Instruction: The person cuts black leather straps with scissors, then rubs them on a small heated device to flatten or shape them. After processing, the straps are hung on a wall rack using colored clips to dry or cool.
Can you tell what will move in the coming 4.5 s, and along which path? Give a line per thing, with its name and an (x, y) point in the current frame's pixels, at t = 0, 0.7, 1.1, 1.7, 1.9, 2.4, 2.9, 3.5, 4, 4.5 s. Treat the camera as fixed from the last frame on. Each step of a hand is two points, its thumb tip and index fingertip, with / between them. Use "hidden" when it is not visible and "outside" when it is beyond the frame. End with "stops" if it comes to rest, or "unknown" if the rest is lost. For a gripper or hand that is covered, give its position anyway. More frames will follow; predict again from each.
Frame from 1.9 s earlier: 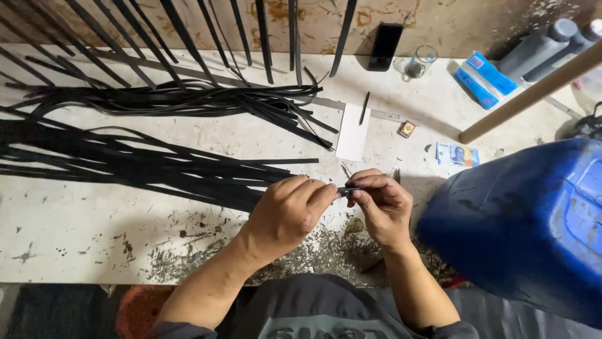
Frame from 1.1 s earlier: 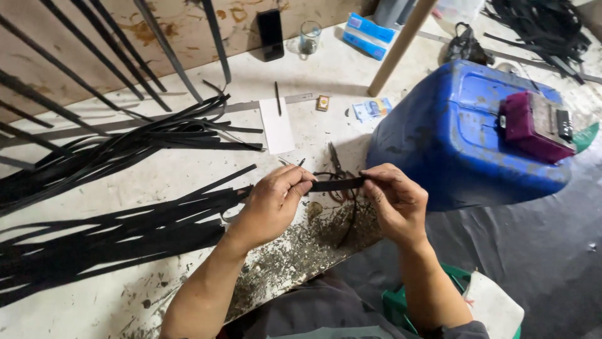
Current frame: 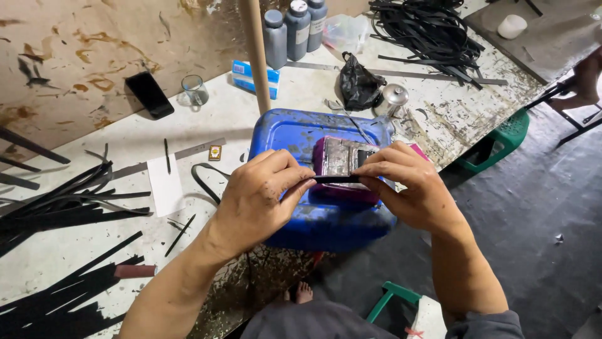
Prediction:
long black leather strap: (329, 179) (332, 155) (337, 153) (340, 151) (340, 152) (341, 153) (359, 156) (278, 142) stops
left hand: (312, 179)/(311, 181) (318, 151)/(316, 155) (323, 149)/(324, 152) (326, 148)/(327, 147) (327, 148)/(328, 149) (328, 150)/(328, 153) (341, 151)/(335, 160) (354, 155)/(351, 163) (354, 156)/(354, 163) (353, 161)/(358, 166)
right hand: (359, 177)/(358, 177) (360, 157)/(357, 156) (365, 155)/(362, 153) (365, 153)/(363, 153) (367, 153)/(364, 153) (368, 155)/(365, 155) (385, 159)/(380, 161) (395, 163)/(392, 162) (394, 161)/(392, 163) (387, 154)/(386, 163)

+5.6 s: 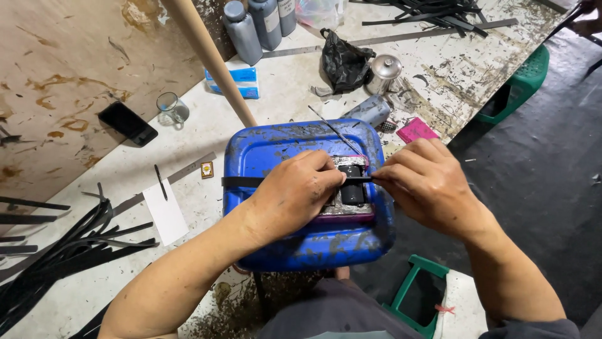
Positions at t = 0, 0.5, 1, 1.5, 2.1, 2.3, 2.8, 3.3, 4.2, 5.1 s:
long black leather strap: (245, 182) (245, 183) (245, 186) (247, 188) (357, 183) (363, 181) (363, 182) (364, 182) (364, 183) (358, 184)
right hand: (375, 178)/(377, 176) (370, 181)/(376, 178) (367, 182)/(371, 180) (366, 180)/(370, 179) (378, 183)/(381, 180) (396, 182)/(397, 178) (388, 179)/(392, 182) (392, 182)/(396, 182) (394, 181)/(399, 183) (375, 181)/(380, 182)

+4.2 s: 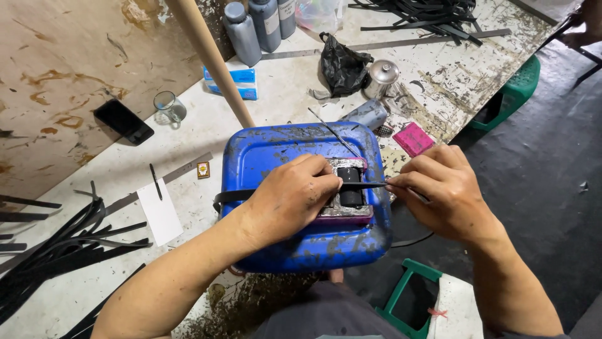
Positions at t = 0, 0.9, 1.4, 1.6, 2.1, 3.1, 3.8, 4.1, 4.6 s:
long black leather strap: (363, 185) (357, 186) (357, 186) (362, 185) (363, 186) (363, 184) (351, 186) (356, 186) (358, 186)
right hand: (393, 183)/(397, 186) (374, 183)/(379, 185) (373, 181)/(379, 183) (385, 183)/(390, 183) (383, 184)/(390, 184) (386, 182)/(389, 183) (360, 186)/(364, 184) (369, 188)/(372, 182) (375, 188)/(378, 183)

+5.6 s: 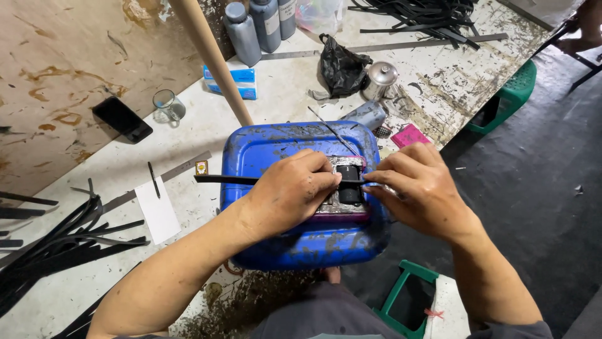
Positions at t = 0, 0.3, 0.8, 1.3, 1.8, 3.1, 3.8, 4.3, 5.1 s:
long black leather strap: (354, 183) (359, 183) (358, 182) (356, 182) (356, 182) (368, 183) (386, 180) (394, 181) (401, 184)
left hand: (333, 182)/(330, 189) (331, 183)/(328, 188) (332, 183)/(330, 187) (333, 182)/(331, 187) (334, 183)/(330, 188) (334, 182)/(359, 173) (360, 180)/(374, 161) (370, 179)/(380, 157) (377, 181)/(383, 150)
right hand: (366, 183)/(371, 180) (383, 180)/(388, 182) (382, 180)/(385, 184) (375, 179)/(381, 182) (375, 181)/(379, 184) (382, 180)/(384, 183) (403, 178)/(402, 181) (408, 179)/(410, 180) (417, 184)/(418, 183)

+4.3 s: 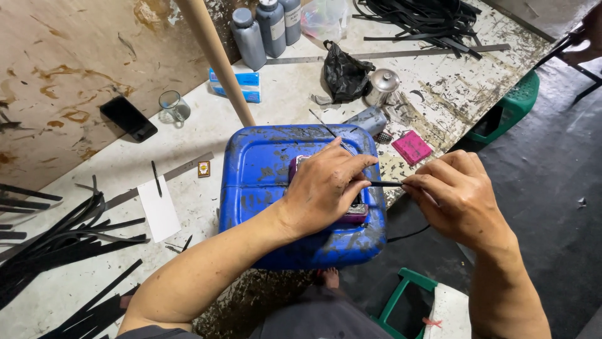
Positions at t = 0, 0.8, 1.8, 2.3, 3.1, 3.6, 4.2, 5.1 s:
long black leather strap: (390, 184) (397, 187) (395, 224) (368, 274) outside outside outside outside
left hand: (367, 182)/(377, 160) (374, 184)/(380, 154) (367, 223)/(351, 243) (346, 261)/(344, 267) outside outside outside unknown
right hand: (405, 183)/(406, 183) (412, 188)/(414, 187) (418, 229)/(422, 231) (385, 299)/(391, 303) outside outside outside outside

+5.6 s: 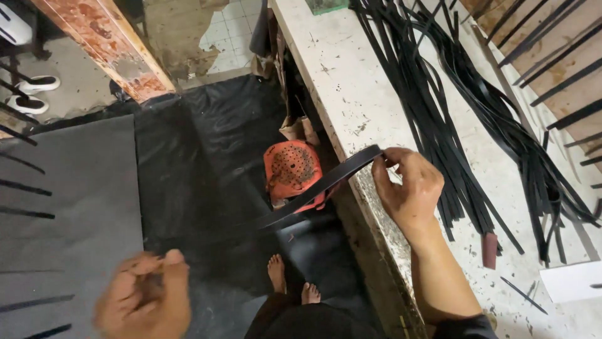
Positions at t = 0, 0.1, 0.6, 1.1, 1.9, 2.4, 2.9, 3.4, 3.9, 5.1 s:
long black leather strap: (334, 176) (328, 159) (299, 99) outside outside outside hidden hidden hidden hidden
left hand: (177, 251)/(165, 275) (183, 232)/(172, 249) (188, 170)/(179, 177) (214, 103)/(208, 112) (238, 7)/(232, 24) outside outside unknown
right hand: (380, 156)/(388, 159) (375, 136)/(382, 140) (342, 71)/(343, 74) outside outside outside unknown

